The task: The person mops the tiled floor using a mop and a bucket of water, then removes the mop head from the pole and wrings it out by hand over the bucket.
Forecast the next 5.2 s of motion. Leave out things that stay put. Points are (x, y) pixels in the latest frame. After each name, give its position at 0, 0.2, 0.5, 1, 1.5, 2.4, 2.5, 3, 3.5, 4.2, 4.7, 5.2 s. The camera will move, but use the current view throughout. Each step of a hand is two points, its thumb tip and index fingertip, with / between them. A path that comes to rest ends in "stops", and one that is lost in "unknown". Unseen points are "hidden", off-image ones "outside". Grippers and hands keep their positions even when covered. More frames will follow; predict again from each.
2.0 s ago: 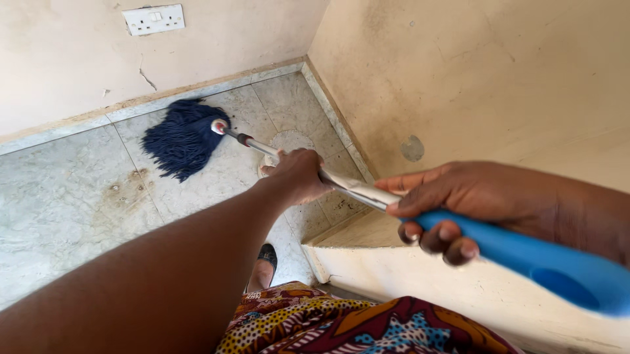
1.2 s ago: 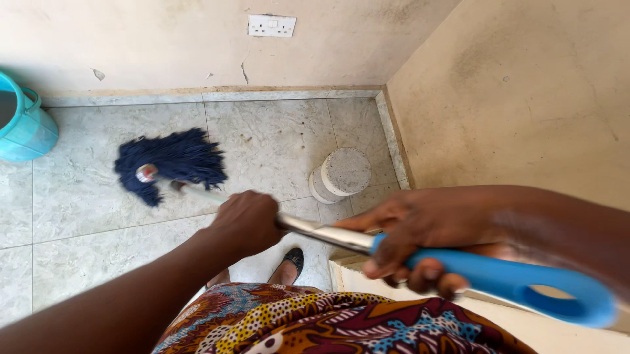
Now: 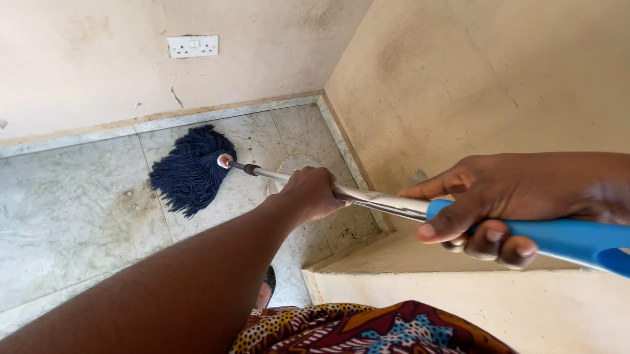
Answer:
blue string mop with metal pole: (343, 193) (338, 193) (250, 210) (73, 312) (234, 226) (346, 202) (326, 209) (151, 238) (174, 180) (269, 233) (217, 207) (108, 271)
left hand: (351, 207)/(329, 204) (346, 206)/(325, 204) (261, 219)/(243, 222) (95, 310)/(81, 316) (234, 226)/(225, 225) (338, 213)/(331, 214) (317, 218)/(310, 219) (141, 251)/(143, 247) (127, 216)/(144, 197) (269, 249)/(258, 237) (238, 225)/(217, 221) (157, 269)/(140, 278)
right hand: (431, 233)/(412, 213) (438, 224)/(412, 202) (352, 230)/(331, 208) (125, 347)/(115, 320) (304, 270)/(284, 224) (451, 240)/(412, 213) (444, 241)/(402, 217) (221, 247)/(212, 246) (386, 131)/(426, 139) (391, 272)/(377, 249) (324, 213)/(313, 210) (213, 212)/(234, 215)

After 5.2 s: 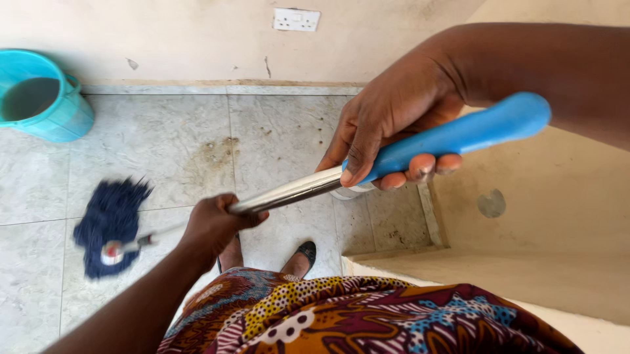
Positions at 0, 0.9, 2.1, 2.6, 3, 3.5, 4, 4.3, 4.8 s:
blue string mop with metal pole: (244, 206) (264, 162) (300, 216) (127, 242) (205, 191) (220, 139) (50, 163) outside outside
left hand: (266, 217)/(250, 221) (268, 175)/(261, 168) (303, 223)/(290, 220) (149, 249)/(137, 246) (213, 199)/(206, 203) (227, 159)/(217, 160) (76, 186)/(71, 177) outside outside
right hand: (360, 175)/(363, 183) (362, 156)/(344, 159) (432, 252)/(410, 234) (188, 243)/(186, 229) (303, 161)/(282, 158) (306, 109)/(292, 112) (83, 120)/(88, 120) outside outside

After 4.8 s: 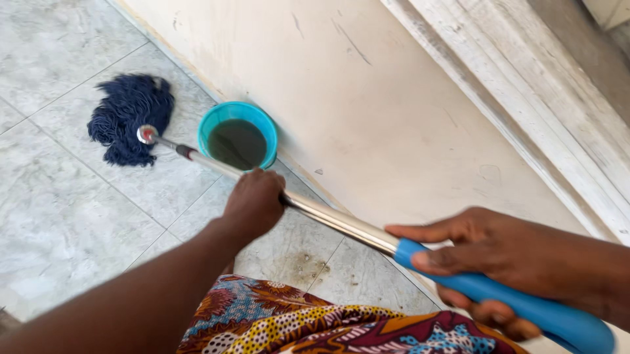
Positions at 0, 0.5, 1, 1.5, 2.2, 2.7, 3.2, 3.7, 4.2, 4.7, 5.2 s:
blue string mop with metal pole: (293, 200) (138, 188) (157, 221) (271, 202) (294, 199) (270, 163) (264, 162) (284, 171) (310, 150) (318, 144) (340, 111)
left hand: (278, 198)/(276, 199) (146, 191)/(135, 192) (160, 220)/(152, 220) (267, 207)/(248, 207) (276, 212)/(263, 199) (265, 197)/(252, 194) (262, 193)/(245, 195) (274, 197)/(255, 188) (276, 201)/(262, 197) (287, 204)/(277, 181) (310, 188)/(292, 184)
right hand: (417, 261)/(396, 235) (198, 213)/(194, 197) (237, 244)/(225, 223) (485, 175)/(414, 175) (401, 167)/(388, 176) (422, 174)/(411, 144) (394, 182)/(388, 171) (336, 127)/(337, 130) (278, 206)/(277, 162) (389, 83)/(378, 92) (304, 170)/(314, 139)

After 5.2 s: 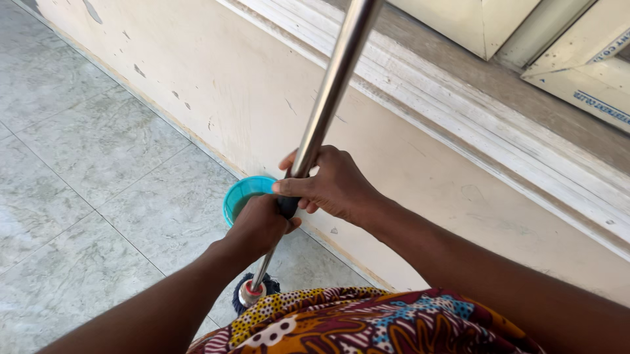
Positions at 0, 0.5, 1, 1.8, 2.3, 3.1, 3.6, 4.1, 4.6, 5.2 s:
blue string mop with metal pole: (305, 157) (272, 54) (286, 62) (284, 42) (245, 73) (274, 101) (277, 115) (290, 77) (277, 113) (289, 103)
left hand: (300, 223)/(286, 222) (274, 204)/(258, 226) (295, 185)/(276, 194) (293, 109)/(285, 118) (280, 107)/(273, 117) (295, 108)/(290, 116) (290, 156)/(286, 151) (310, 50)/(308, 68) (290, 138)/(293, 140) (292, 129)/(281, 124)
right hand: (275, 188)/(286, 174) (246, 87)/(261, 73) (248, 100)/(268, 114) (280, 72)/(280, 56) (301, 169)/(298, 154) (290, 118)/(287, 89) (268, 100)/(273, 100) outside (263, 109)/(270, 105) (274, 102)/(282, 97)

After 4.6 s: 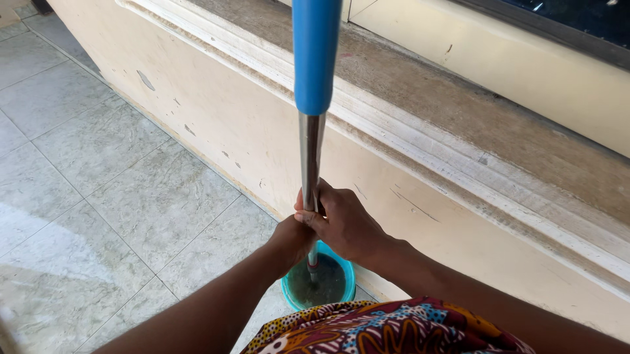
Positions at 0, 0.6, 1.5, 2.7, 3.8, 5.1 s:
blue string mop with metal pole: (311, 202) (323, 191) (342, 139) (301, 208) (314, 170) (317, 199)
left hand: (326, 220)/(329, 218) (328, 217)/(315, 205) (370, 132)/(343, 154) (329, 205)/(325, 209) (343, 173)/(339, 181) (346, 201)/(341, 202)
right hand: (297, 214)/(305, 207) (308, 200)/(316, 192) (327, 173)/(332, 171) (305, 239)/(305, 223) (313, 205)/(317, 194) (313, 225)/(319, 215)

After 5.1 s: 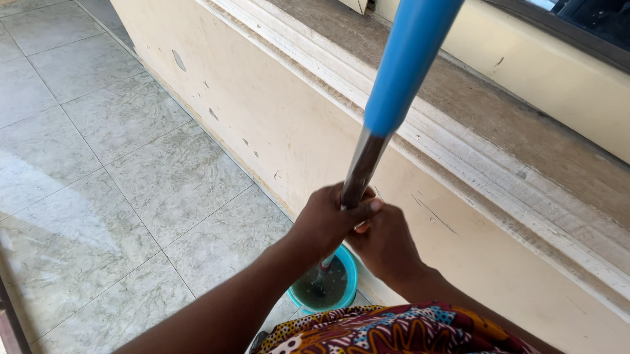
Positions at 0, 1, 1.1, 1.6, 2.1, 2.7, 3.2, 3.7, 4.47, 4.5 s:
blue string mop with metal pole: (350, 199) (345, 209) (344, 210) (341, 211) (342, 210) (338, 211) (339, 212) (340, 213) (340, 202) (343, 198)
left hand: (382, 204)/(375, 205) (374, 218)/(367, 209) (375, 219)/(368, 209) (372, 219)/(365, 207) (372, 219)/(364, 207) (370, 222)/(363, 207) (370, 222)/(364, 208) (371, 225)/(365, 210) (373, 210)/(368, 206) (374, 207)/(369, 203)
right hand: (342, 225)/(349, 215) (335, 240)/(338, 224) (335, 239)/(337, 224) (335, 241)/(337, 227) (337, 242)/(337, 225) (335, 240)/(336, 225) (334, 240)/(335, 226) (334, 242)/(335, 226) (336, 232)/(336, 224) (337, 229)/(336, 220)

